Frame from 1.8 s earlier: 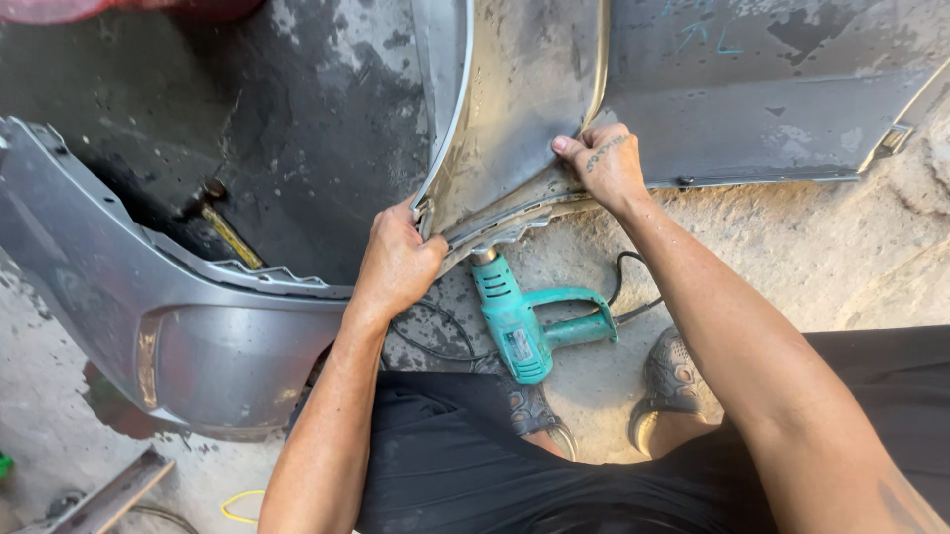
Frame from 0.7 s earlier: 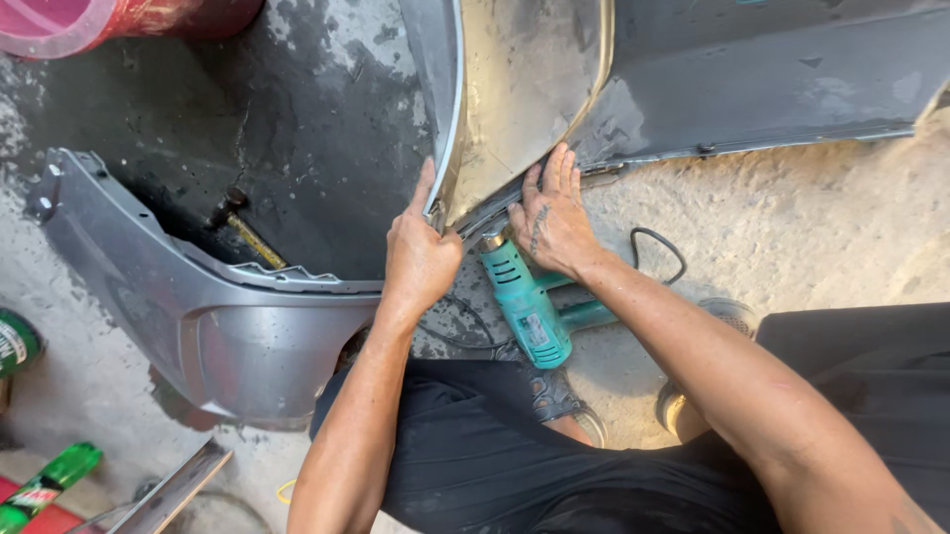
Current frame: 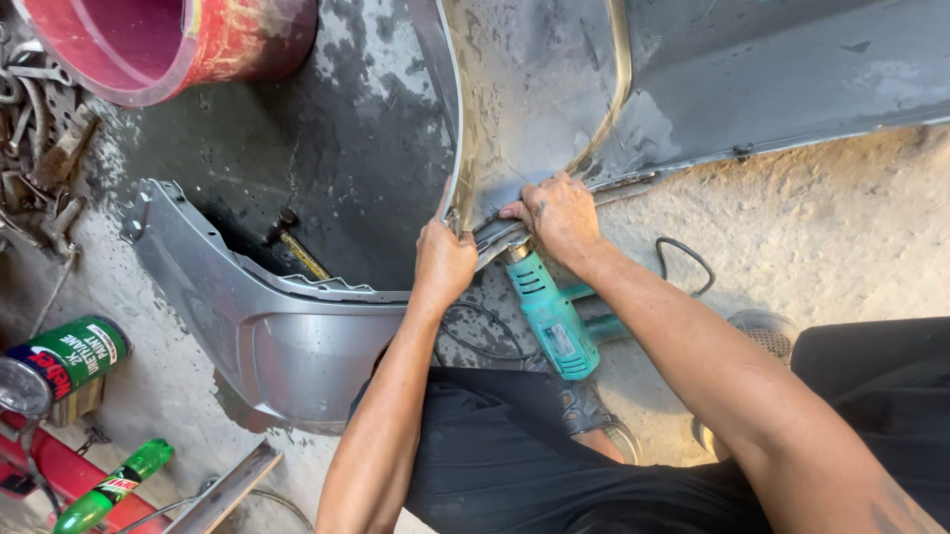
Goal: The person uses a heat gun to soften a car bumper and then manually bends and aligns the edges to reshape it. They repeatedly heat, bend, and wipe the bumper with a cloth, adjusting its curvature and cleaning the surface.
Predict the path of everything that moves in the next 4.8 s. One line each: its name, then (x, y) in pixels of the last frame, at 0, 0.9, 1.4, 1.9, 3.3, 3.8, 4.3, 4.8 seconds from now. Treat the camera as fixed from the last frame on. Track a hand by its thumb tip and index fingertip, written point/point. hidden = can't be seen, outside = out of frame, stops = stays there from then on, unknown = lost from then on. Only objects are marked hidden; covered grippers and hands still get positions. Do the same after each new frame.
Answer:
gray bumper panel with handwritten markings: (668, 77) outside (689, 147) (676, 192) outside (619, 51) hidden outside
left hand: (467, 231)/(453, 184) (529, 239)/(492, 150) (594, 174)/(577, 114) (603, 101)/(571, 93) (568, 138)/(580, 92) (581, 122)/(552, 68) (557, 106)/(543, 71) (591, 155)/(574, 121)
right hand: (500, 213)/(532, 208) (545, 154)/(552, 133) (661, 190)/(663, 72) (678, 247)/(665, 159) outside outside outside outside

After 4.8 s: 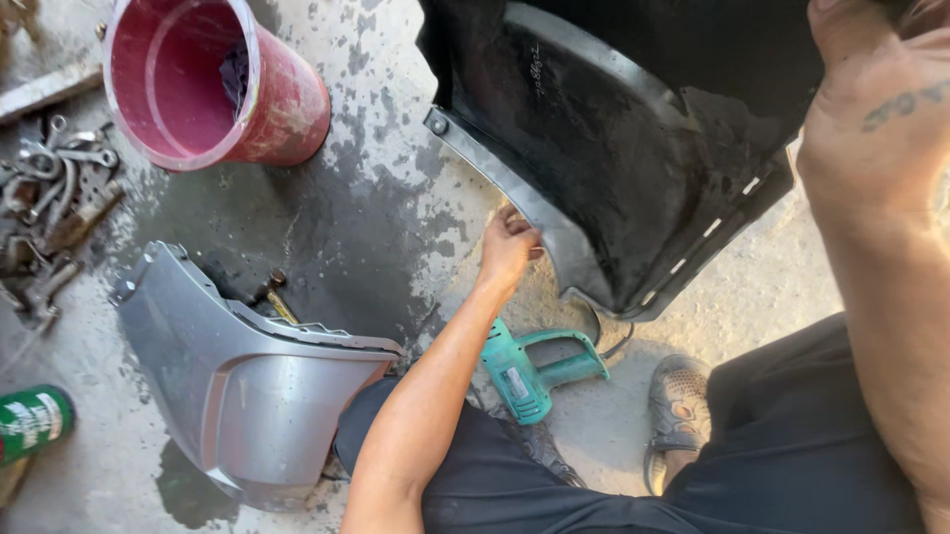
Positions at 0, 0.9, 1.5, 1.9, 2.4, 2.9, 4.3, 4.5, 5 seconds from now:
gray bumper panel with handwritten markings: (638, 119) (598, 127) (494, 125) (472, 133) (358, 150) stops
teal heat gun: (522, 374) (522, 374) (509, 368) (518, 386) (578, 402) (341, 266) (307, 192) (296, 180) (279, 186)
left hand: (533, 225)/(521, 203) (450, 230)/(444, 206) (508, 202)/(506, 183) (499, 180)/(499, 155) (385, 133)/(381, 108) (350, 191)/(331, 173) (310, 164)/(305, 152) (282, 171)/(258, 159) (137, 250)/(74, 294)
right hand: (812, 34)/(832, 17) (703, 156)/(702, 152) (576, 381)/(545, 346) (618, 424)/(598, 370) (707, 454)/(710, 378) (446, 288)/(468, 228) (400, 198)/(413, 155) (396, 191)/(410, 143) (380, 196)/(397, 152)

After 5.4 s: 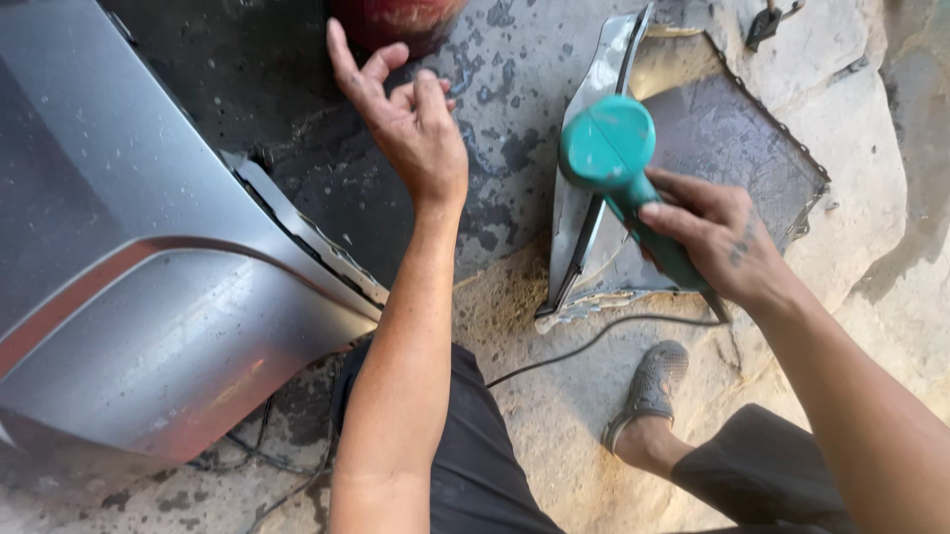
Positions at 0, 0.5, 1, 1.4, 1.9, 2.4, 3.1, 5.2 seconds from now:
teal heat gun: (613, 156) (610, 194) (615, 183) (607, 118) (604, 182) (609, 178) (613, 194) (598, 130)
right hand: (648, 209)/(642, 174) (654, 238)/(645, 204) (659, 234)/(649, 202) (640, 173)/(636, 140) (649, 226)/(643, 196) (655, 215)/(644, 187) (664, 244)/(654, 213) (635, 178)/(619, 154)

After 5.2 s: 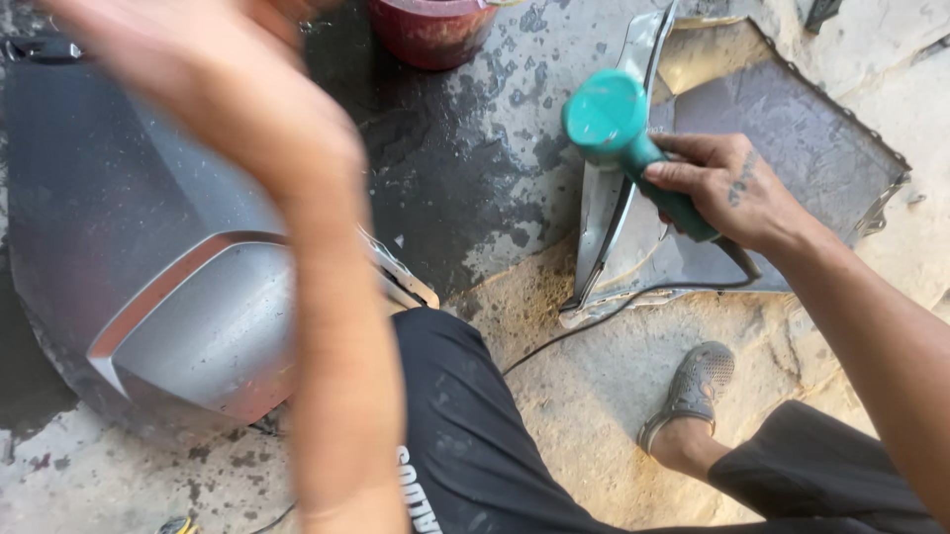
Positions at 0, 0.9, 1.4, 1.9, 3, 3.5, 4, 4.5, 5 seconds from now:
teal heat gun: (613, 126) (625, 185) (613, 190) (628, 201) (626, 127) (627, 190) (609, 169) (628, 108) (615, 149)
right hand: (650, 172)/(638, 149) (665, 213)/(653, 190) (657, 211)/(649, 184) (663, 228)/(656, 200) (645, 160)/(637, 128) (651, 213)/(645, 189) (641, 205)/(636, 177) (648, 162)/(641, 129) (642, 196)/(633, 168)

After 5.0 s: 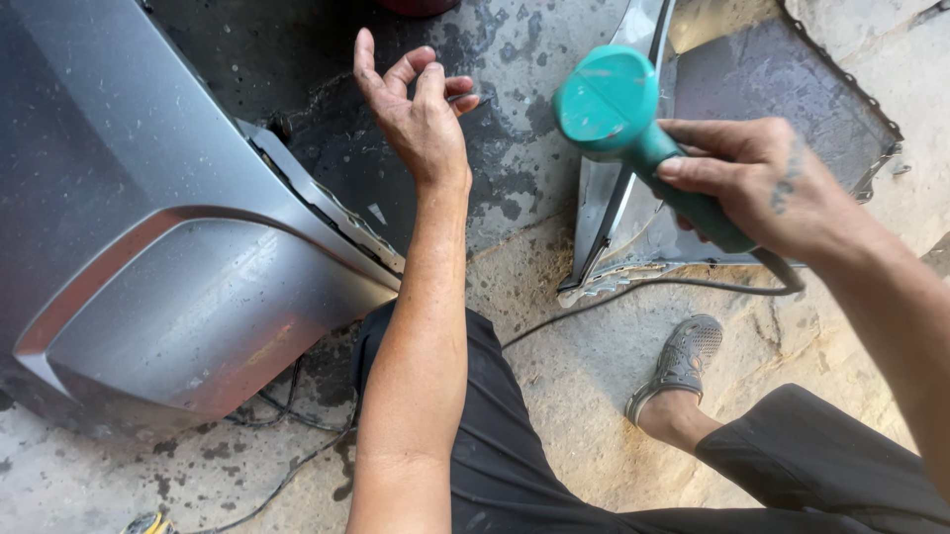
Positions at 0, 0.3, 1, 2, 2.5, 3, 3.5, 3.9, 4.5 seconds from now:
gray bumper panel with handwritten markings: (727, 96) (727, 96) (727, 96) (727, 96) (727, 96) (773, 54) (867, 61) (818, 71) (828, 71)
teal heat gun: (615, 113) (613, 140) (469, 313) outside (277, 444) stops
left hand: (432, 68)/(363, 30) (418, 73)/(349, 33) (357, 120)/(331, 80) outside unknown
right hand: (667, 168)/(652, 135) (662, 208)/(654, 164) (498, 380)/(493, 333) (377, 253)/(347, 241) (672, 132)/(665, 112) (655, 153)/(642, 142) (663, 143)/(640, 147) (663, 147)/(634, 154) (659, 111)/(638, 121)

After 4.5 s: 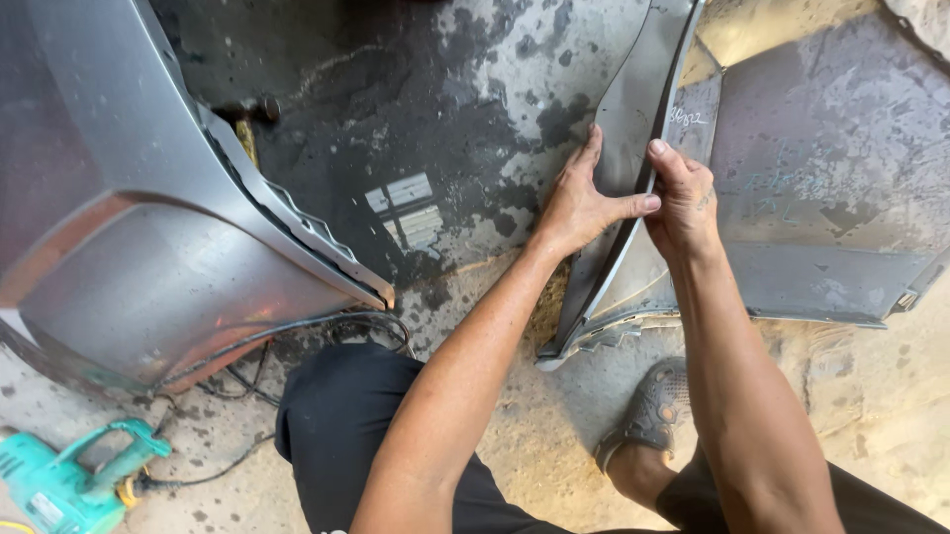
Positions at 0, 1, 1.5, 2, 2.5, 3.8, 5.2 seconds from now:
gray bumper panel with handwritten markings: (757, 178) (761, 167) (758, 169) (765, 178) (749, 183) (710, 211) (726, 182)
left hand: (656, 209)/(587, 126) (661, 216)/(580, 123) (673, 190)/(587, 106) (668, 197)/(588, 108) (648, 309)/(579, 236) (652, 338)/(592, 276) (671, 271)/(589, 195)
right hand: (659, 144)/(638, 151) (672, 129)/(628, 128) (678, 96)/(636, 92) (669, 132)/(626, 135) (655, 227)/(631, 240) (655, 268)/(625, 268) (670, 204)/(643, 206)

